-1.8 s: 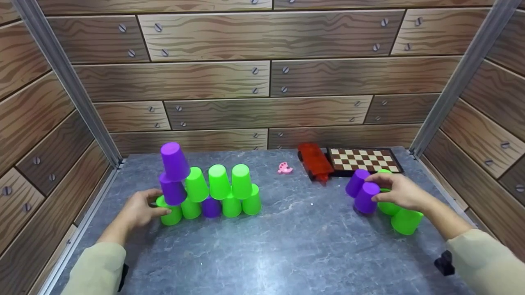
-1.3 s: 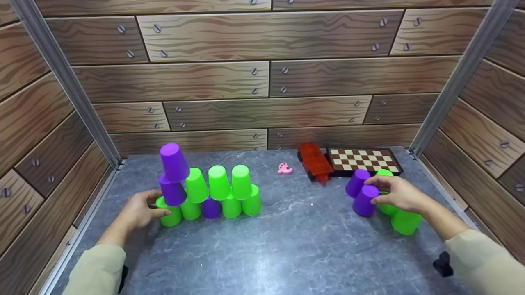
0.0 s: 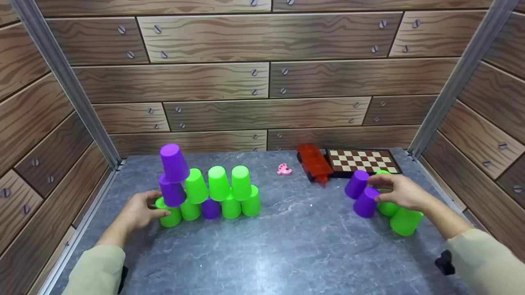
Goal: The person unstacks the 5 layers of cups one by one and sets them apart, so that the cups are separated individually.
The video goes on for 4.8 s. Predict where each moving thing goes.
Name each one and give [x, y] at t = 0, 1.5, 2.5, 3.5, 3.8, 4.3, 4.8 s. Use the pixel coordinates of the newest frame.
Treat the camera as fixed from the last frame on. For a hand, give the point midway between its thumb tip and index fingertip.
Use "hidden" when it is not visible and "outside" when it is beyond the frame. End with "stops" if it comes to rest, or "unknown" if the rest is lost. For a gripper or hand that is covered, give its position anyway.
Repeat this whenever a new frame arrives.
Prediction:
purple plastic cup: [174, 163] [174, 163] [188, 154] [291, 152] [318, 161] [352, 181] [370, 200]
right hand: [374, 192] [183, 151] [193, 147] [297, 147] [325, 157] [357, 178] [376, 197]

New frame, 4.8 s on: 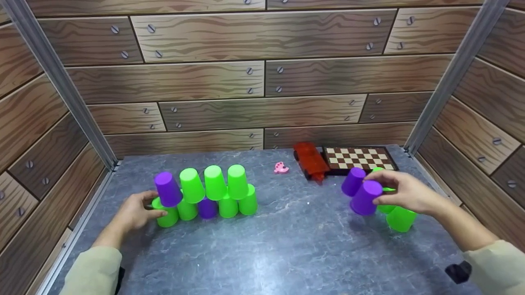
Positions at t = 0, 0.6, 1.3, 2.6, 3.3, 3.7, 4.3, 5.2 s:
purple plastic cup: [366, 197] [376, 215] stops
green plastic cup: [237, 182] [237, 182] [237, 182] [237, 182] [237, 182] [237, 182] [236, 182] [279, 165]
right hand: [372, 194] [381, 209] [380, 213] [382, 195] [294, 166] [259, 171] [242, 176] [287, 162]

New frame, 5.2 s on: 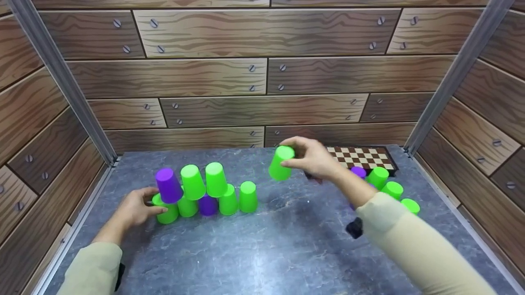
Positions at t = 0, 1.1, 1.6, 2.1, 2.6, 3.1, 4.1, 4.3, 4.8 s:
green plastic cup: [281, 163] [335, 176] [334, 182] stops
right hand: [288, 160] [340, 172] [339, 179] [338, 181] [338, 181] [338, 180] [339, 170] [329, 164] [260, 170]

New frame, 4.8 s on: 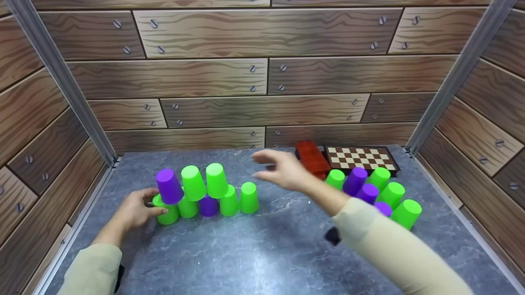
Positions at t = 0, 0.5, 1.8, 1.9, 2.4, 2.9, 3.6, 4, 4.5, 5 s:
green plastic cup: [217, 180] [217, 180] [262, 174] [271, 174] [310, 181] [332, 188] [341, 196] [341, 198] stops
right hand: [261, 170] [226, 173] [269, 169] [278, 170] [316, 177] [338, 185] [346, 192] stops

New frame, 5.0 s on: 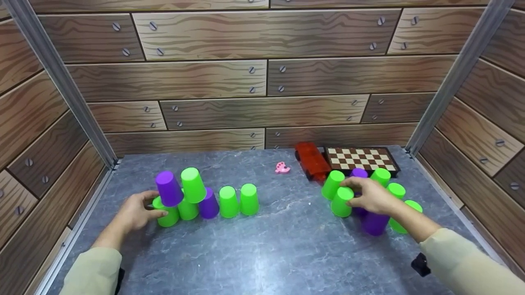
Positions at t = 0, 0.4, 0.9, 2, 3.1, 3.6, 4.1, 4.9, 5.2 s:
green plastic cup: [193, 185] [193, 185] [193, 185] [193, 185] [205, 178] [249, 173] [286, 178] [335, 201] [345, 208]
right hand: [347, 196] [348, 196] [349, 182] [214, 169] [212, 173] [255, 169] [293, 174] [339, 194] [350, 203]

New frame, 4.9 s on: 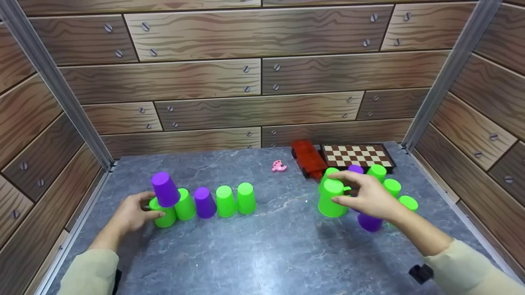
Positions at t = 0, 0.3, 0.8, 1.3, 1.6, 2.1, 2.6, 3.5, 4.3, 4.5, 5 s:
green plastic cup: [331, 197] [341, 205] [349, 215] [350, 220] stops
right hand: [335, 191] [346, 200] [353, 211] [353, 215] [353, 216] [353, 216] [355, 215] [319, 188] [178, 172] [173, 177] [173, 181]

